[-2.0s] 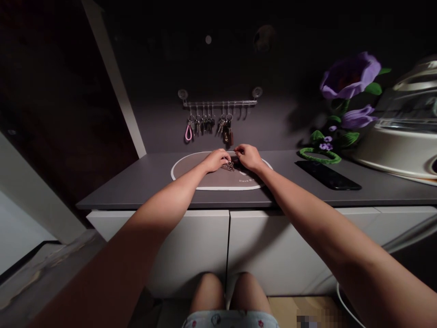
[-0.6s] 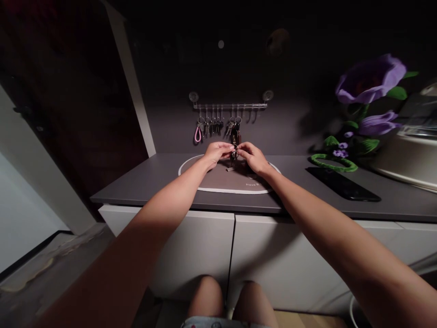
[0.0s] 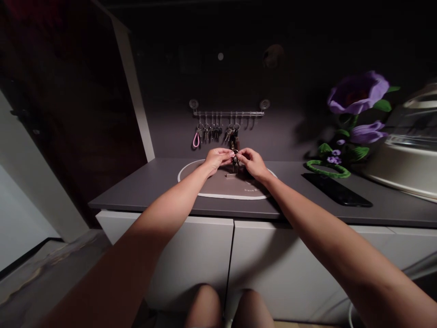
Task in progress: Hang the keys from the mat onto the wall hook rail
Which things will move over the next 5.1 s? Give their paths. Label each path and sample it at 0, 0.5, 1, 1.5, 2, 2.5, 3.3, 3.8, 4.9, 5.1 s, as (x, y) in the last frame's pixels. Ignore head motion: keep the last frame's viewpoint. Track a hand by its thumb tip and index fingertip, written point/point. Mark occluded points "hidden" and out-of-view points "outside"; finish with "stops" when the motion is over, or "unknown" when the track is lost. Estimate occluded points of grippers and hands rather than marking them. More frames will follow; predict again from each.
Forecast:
keys with black and green fob: hidden hidden (252, 170) (252, 170) (252, 170) (252, 170) (252, 170) (253, 167) (242, 156) (242, 153)
ring of silver keys: (235, 162) (241, 156) (244, 133) (243, 130) (241, 134) stops
left hand: (234, 154)/(233, 153) (233, 155)/(234, 158) (235, 161)/(237, 164) (235, 161)/(237, 164) (236, 162)/(237, 165) (235, 162)/(237, 165) (246, 166)/(244, 165) (258, 173)/(247, 167) (238, 149)/(233, 146) (236, 145)/(231, 143)
right hand: (237, 155)/(238, 156) (244, 147)/(246, 149) (247, 130)/(249, 130) (246, 123)/(247, 122) (243, 128)/(244, 128) (243, 132)/(244, 132) (259, 152)/(258, 149) (262, 165)/(258, 162) (256, 164)/(252, 161) (256, 163)/(252, 160)

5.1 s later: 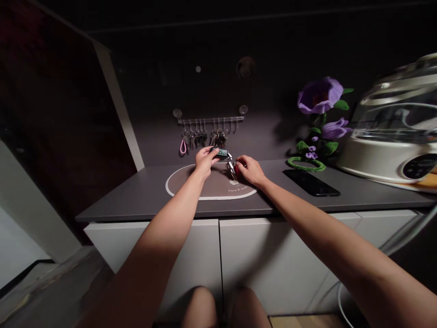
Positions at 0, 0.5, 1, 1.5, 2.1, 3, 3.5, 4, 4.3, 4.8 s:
keys with black and green fob: (224, 156) (224, 153) (226, 158) (234, 164) (234, 169) (235, 151) (233, 138) (231, 138) (231, 141) (231, 142)
left hand: (218, 149)/(214, 147) (216, 146)/(215, 144) (216, 148)/(214, 145) (226, 162)/(227, 157) (233, 157)/(234, 158) (224, 151)/(225, 152) (225, 156)/(228, 158) (225, 156)/(228, 159) (225, 157)/(228, 160) (229, 161)/(230, 162)
right hand: (238, 163)/(235, 161) (236, 160)/(232, 158) (239, 154)/(237, 157) (246, 150)/(244, 155) (238, 155)/(238, 157) (237, 139)/(238, 141) (238, 127)/(238, 128) (235, 126)/(236, 127) (236, 130)/(238, 130) (236, 133)/(236, 133)

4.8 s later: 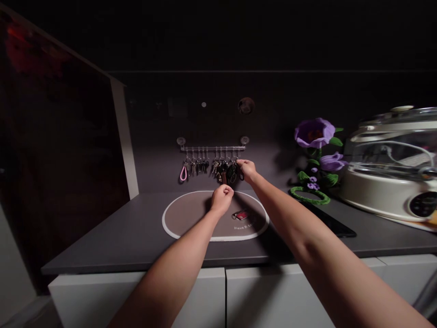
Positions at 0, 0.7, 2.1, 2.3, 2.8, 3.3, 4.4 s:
key with red tag: (240, 215) (240, 215) (240, 215) (241, 211) (238, 208) (241, 205) (241, 162)
left hand: (232, 192)/(232, 192) (242, 204)/(241, 202) (235, 210)/(234, 210) (237, 206)/(234, 206) (238, 200)/(235, 200) (240, 199)/(237, 198) (231, 194)/(229, 199)
right hand: (237, 162)/(237, 162) (243, 180)/(243, 178) (242, 203)/(243, 202) (241, 202)/(241, 201) (240, 202)/(239, 201) (241, 199)/(240, 199) (243, 158)/(243, 157)

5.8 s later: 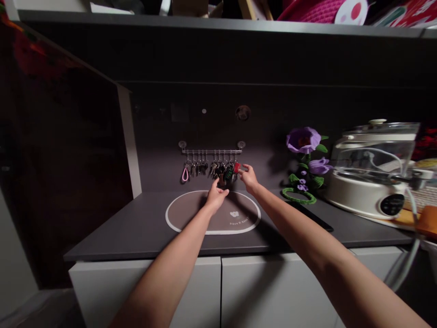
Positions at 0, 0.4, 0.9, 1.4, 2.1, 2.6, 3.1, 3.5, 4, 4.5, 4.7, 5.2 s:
keys with pink loop strap: (185, 173) (185, 173) (185, 173) (184, 170) (196, 172) (199, 171) (199, 169) (200, 163) (204, 157) (213, 156) (213, 147) (195, 191)
keys with black and green fob: (230, 173) (230, 173) (230, 173) (230, 173) (225, 171) (222, 170) (222, 169) (223, 164) (226, 161) (228, 158) (229, 148) (213, 189)
key with red tag: (236, 168) (236, 168) (236, 168) (235, 166) (231, 167) (233, 164) (231, 166) hidden hidden hidden hidden (225, 179)
ring of silver keys: (225, 169) (225, 169) (225, 169) (225, 169) (225, 169) (220, 176) (222, 180) (219, 176) (220, 174) (222, 171) (223, 163) hidden
small silver keys: (193, 169) (193, 169) (193, 169) (193, 169) (199, 166) (201, 166) (201, 165) hidden hidden hidden hidden hidden
bunch of black-headed keys: (201, 168) (201, 168) (201, 168) (201, 168) (204, 166) (205, 166) (206, 166) (207, 164) (210, 159) hidden hidden hidden
keys with brown leather fob: (222, 178) (222, 178) (222, 178) (222, 178) (222, 178) (215, 175) (215, 177) hidden hidden hidden hidden (215, 201)
left hand: (229, 190)/(218, 178) (216, 203)/(203, 172) (200, 219)/(186, 185) (190, 173)/(181, 165) (195, 159)/(200, 163) (198, 160)/(205, 160) (198, 159)/(203, 160) (197, 156)/(202, 158) (202, 150)/(207, 151) (211, 147)/(212, 147) (211, 139)/(212, 139) (193, 181)/(194, 182)
right hand: (238, 170)/(241, 164) (225, 196)/(236, 170) (223, 211)/(230, 183) (235, 168)/(243, 163) (230, 161)/(226, 167) (227, 162)/(221, 165) (229, 159)/(219, 161) (229, 155)/(221, 157) (230, 153)/(222, 155) (231, 148)/(225, 151) (233, 140)/(226, 142) (215, 177)/(212, 183)

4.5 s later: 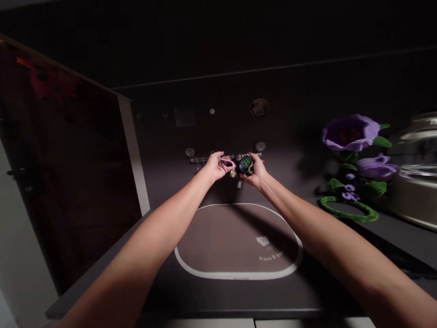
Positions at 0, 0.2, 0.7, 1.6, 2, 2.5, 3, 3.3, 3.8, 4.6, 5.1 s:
keys with pink loop strap: (227, 164) (227, 153) (209, 210) (190, 231) (187, 231) stops
keys with black and green fob: (247, 165) (247, 153) (231, 205) (253, 220) stops
key with red tag: hidden hidden (246, 193) (268, 218) stops
ring of silver keys: (240, 181) (239, 171) hidden hidden hidden hidden hidden hidden hidden hidden hidden
keys with brown leather fob: hidden hidden (234, 223) (267, 232) stops
left hand: (224, 153)/(224, 154) (223, 143)/(224, 144) (205, 197)/(207, 197) (196, 219)/(195, 208) (195, 214)/(191, 205) (191, 207)/(188, 239) (193, 208)/(190, 238) (195, 202)/(192, 211) (183, 210)/(182, 211) (188, 215)/(189, 216) (188, 207)/(188, 207)
right hand: (248, 152)/(242, 156) (250, 142)/(242, 145) (232, 190)/(229, 198) (263, 208)/(266, 214) (259, 204)/(257, 201) (248, 203)/(254, 239) (245, 203)/(250, 236) (214, 203)/(216, 216) (196, 209)/(194, 208) (195, 216)/(194, 216) (192, 213)/(190, 212)

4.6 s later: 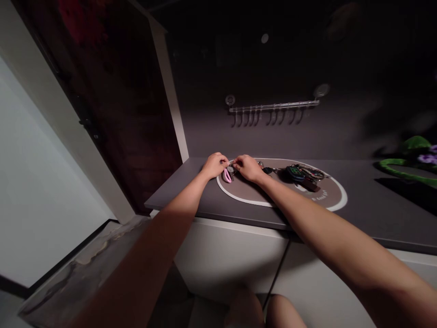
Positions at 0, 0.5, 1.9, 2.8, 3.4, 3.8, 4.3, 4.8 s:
keys with pink loop strap: (227, 174) (228, 173) (230, 133) (229, 134) (232, 137) stops
left hand: (228, 163)/(229, 164) (231, 155)/(230, 156) (224, 150)/(226, 156) (225, 152)/(226, 158) (228, 154)/(229, 160) (232, 162)/(234, 164) (237, 166)/(236, 168) (237, 167)/(236, 168)
right hand: (235, 165)/(233, 165) (233, 161)/(232, 160) (240, 121)/(239, 125) (240, 124)/(238, 125) (238, 132)/(239, 131) (243, 145)/(243, 141) (247, 167)/(243, 167) (245, 171)/(242, 170)

